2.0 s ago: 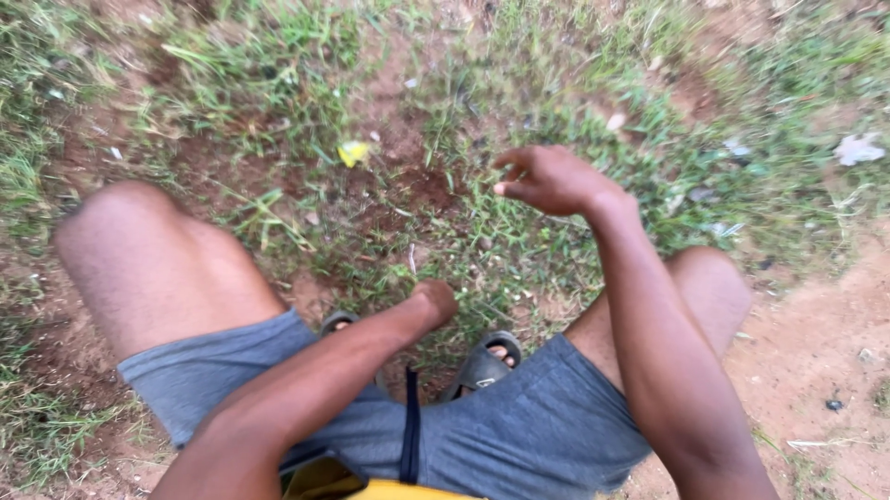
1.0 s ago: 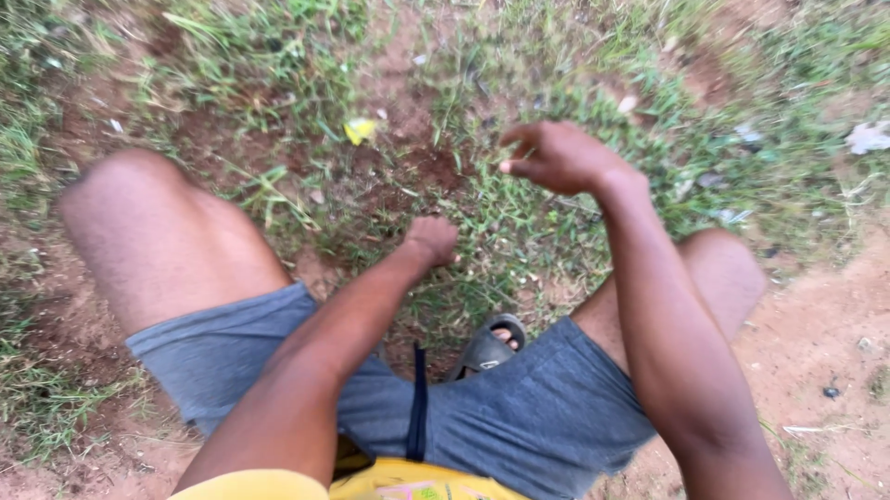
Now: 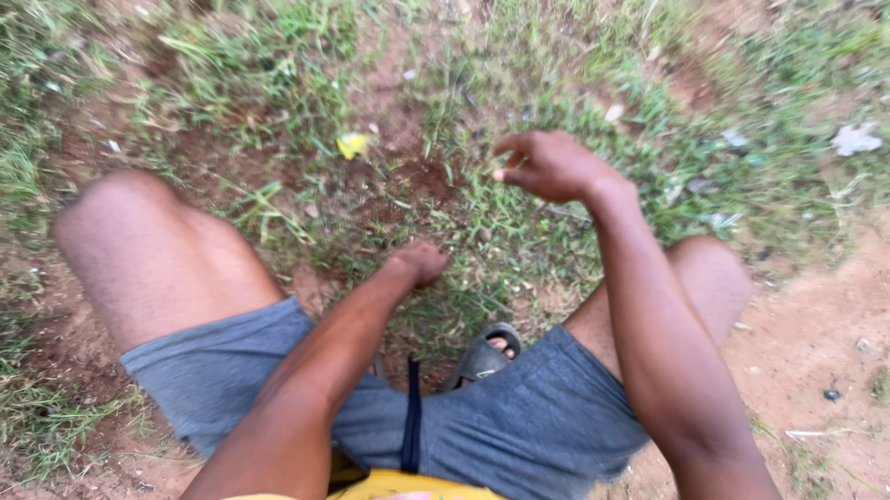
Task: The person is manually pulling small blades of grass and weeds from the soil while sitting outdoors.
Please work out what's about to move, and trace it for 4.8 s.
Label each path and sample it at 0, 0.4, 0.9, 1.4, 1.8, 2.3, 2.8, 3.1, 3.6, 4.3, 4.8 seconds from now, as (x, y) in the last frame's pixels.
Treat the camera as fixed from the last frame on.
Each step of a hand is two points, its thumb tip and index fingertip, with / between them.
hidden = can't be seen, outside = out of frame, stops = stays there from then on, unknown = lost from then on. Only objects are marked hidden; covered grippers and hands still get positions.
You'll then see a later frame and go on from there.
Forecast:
left hand: (437, 265)/(435, 266) (419, 220)/(413, 222) (345, 71)/(325, 39) (322, 116)/(343, 92) (319, 116)/(335, 91) (330, 115)/(338, 93) (333, 108)/(345, 40) (333, 103)/(341, 51) (329, 104)/(346, 48) (333, 105)/(344, 49) (334, 103)/(345, 72)
right hand: (495, 174)/(495, 152) (497, 170)/(494, 147) (467, 193)/(462, 179) (439, 225)/(457, 224) (436, 224)/(451, 233) (401, 189)/(409, 204) (353, 248)/(371, 206) (372, 246)/(359, 220) (438, 217)/(441, 201) (411, 214)/(413, 207) (419, 214)/(422, 213)

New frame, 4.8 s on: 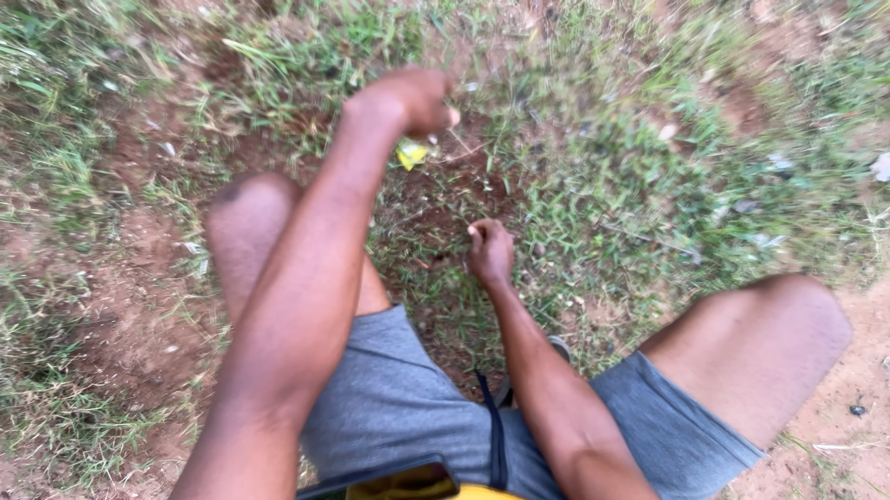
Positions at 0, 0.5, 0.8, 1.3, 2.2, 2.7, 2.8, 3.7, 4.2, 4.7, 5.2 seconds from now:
left hand: (439, 121)/(445, 92) (443, 124)/(447, 86) (436, 124)/(440, 92) (441, 124)/(439, 106) (440, 123)/(440, 95) (440, 121)/(435, 100) (435, 122)/(439, 94) (432, 123)/(451, 87) (437, 122)/(433, 106) (445, 132)/(441, 109) (458, 135)/(450, 122)
right hand: (471, 229)/(474, 228) (466, 233)/(468, 225) (472, 230)/(473, 228) (479, 230)/(477, 227) (450, 258)/(464, 238) (462, 244)/(466, 240) (467, 245)/(467, 240) (482, 217)/(480, 218) (496, 208)/(502, 200) (543, 215)/(524, 228) (550, 216)/(558, 213)

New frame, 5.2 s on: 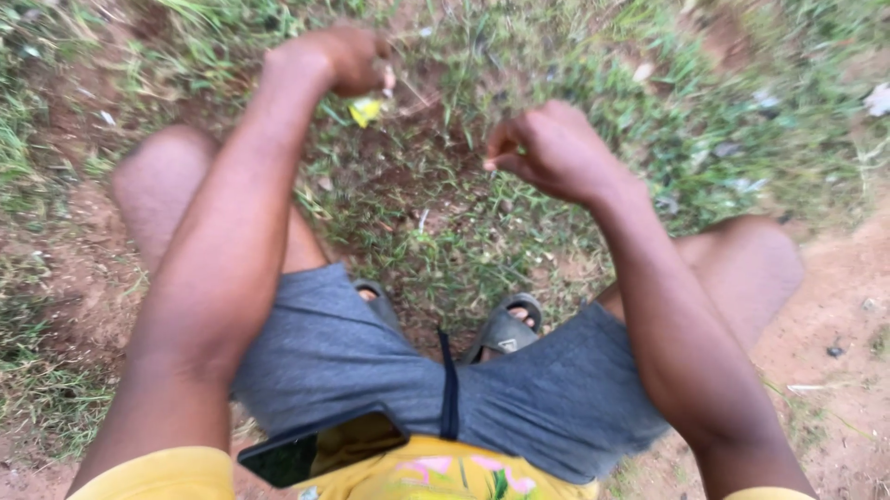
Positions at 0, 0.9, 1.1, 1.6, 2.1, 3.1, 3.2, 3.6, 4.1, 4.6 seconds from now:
left hand: (389, 86)/(384, 73) (384, 95)/(387, 65) (377, 95)/(381, 70) (381, 84)/(376, 75) (380, 82)/(376, 74) (403, 98)/(409, 68) (409, 91)/(406, 83) (465, 126)/(459, 130) (464, 169)/(452, 160) (461, 136)/(454, 144)
right hand: (486, 164)/(496, 161) (447, 187)/(450, 179) (444, 183)/(446, 186) (464, 183)/(457, 190) (462, 193)/(453, 193) (549, 132)/(550, 118) (535, 118)/(540, 118) (522, 143)/(528, 152) (544, 116)/(529, 124) (542, 120)/(531, 124)

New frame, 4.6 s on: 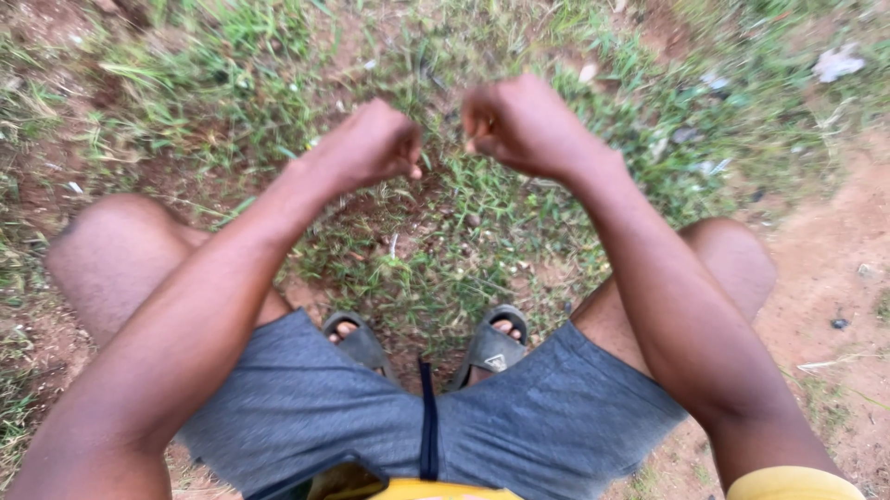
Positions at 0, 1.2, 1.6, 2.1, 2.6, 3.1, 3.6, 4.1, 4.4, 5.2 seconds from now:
left hand: (407, 152)/(399, 162) (400, 133)/(390, 155) (402, 120)/(419, 117) (407, 132)/(395, 139) (396, 137)/(390, 139) (391, 141)/(386, 148) (386, 143)/(387, 148) (392, 138)/(393, 142) (390, 142)/(392, 141) (428, 220)/(437, 202)
right hand: (482, 127)/(472, 132) (492, 141)/(473, 148) (481, 185)/(483, 195) (486, 195)/(483, 190) (484, 191)/(492, 190) (471, 198)/(490, 207) (484, 195)/(490, 211) (476, 205)/(487, 220) (475, 212)/(474, 221) (473, 233)/(481, 243)

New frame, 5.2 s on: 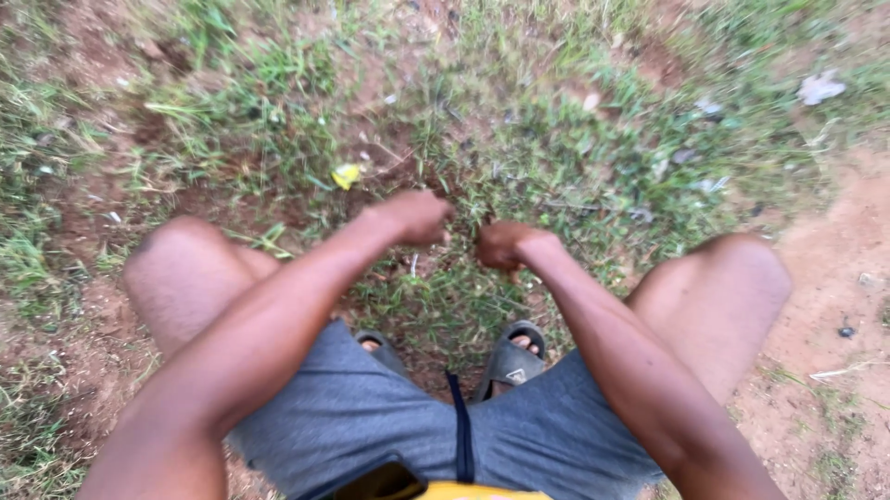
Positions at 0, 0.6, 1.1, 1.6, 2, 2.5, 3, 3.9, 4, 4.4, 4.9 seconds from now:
tuft of green grass with roots: (470, 229) (478, 233) (475, 255) (466, 257) (461, 259) (460, 268) (467, 257) (477, 180) (462, 158) (473, 164) (477, 139)
left hand: (446, 238)/(453, 221) (470, 260)/(459, 254) (465, 256)/(453, 254) (462, 259)/(446, 257) (440, 264)/(440, 264) (438, 274)/(439, 280) (441, 248)/(439, 260) (447, 191)/(423, 212) (424, 179)/(415, 195) (456, 180)/(433, 198) (449, 146)/(424, 173)
right hand: (488, 249)/(496, 259) (495, 214)/(482, 213) (459, 264)/(461, 261) (463, 284)/(460, 274) (471, 295)/(468, 292) (478, 291)/(482, 293) (492, 274)/(506, 284) (511, 189)/(512, 185) (514, 181)/(512, 178) (502, 169)/(488, 137) (522, 160)/(524, 175)

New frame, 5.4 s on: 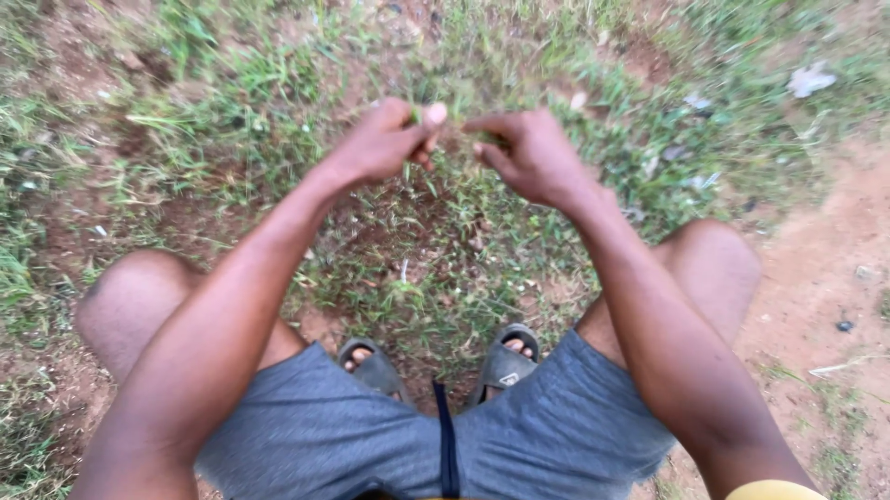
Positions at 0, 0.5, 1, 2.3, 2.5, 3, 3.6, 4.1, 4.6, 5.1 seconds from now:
tuft of green grass with roots: (451, 133) (450, 121) (437, 142) (432, 141) (388, 203) (468, 103) (462, 114) (421, 101) (371, 60) (360, 95)
left hand: (436, 123)/(431, 147) (422, 102)/(424, 86) (418, 71)/(489, 102) (337, 32)/(403, 46) (345, 42)/(402, 53) (440, 93)/(434, 101) (438, 109)/(448, 125) (387, 82)/(414, 73) (350, 58)/(349, 65) (340, 73)/(346, 99)
right hand: (477, 148)/(468, 137) (479, 135)/(480, 144) (454, 98)/(447, 113) (434, 142)/(436, 151) (406, 184)/(415, 193) (488, 88)/(491, 102) (485, 102)/(480, 94) (482, 159)/(476, 159) (475, 107)/(472, 111) (457, 144)/(461, 161)

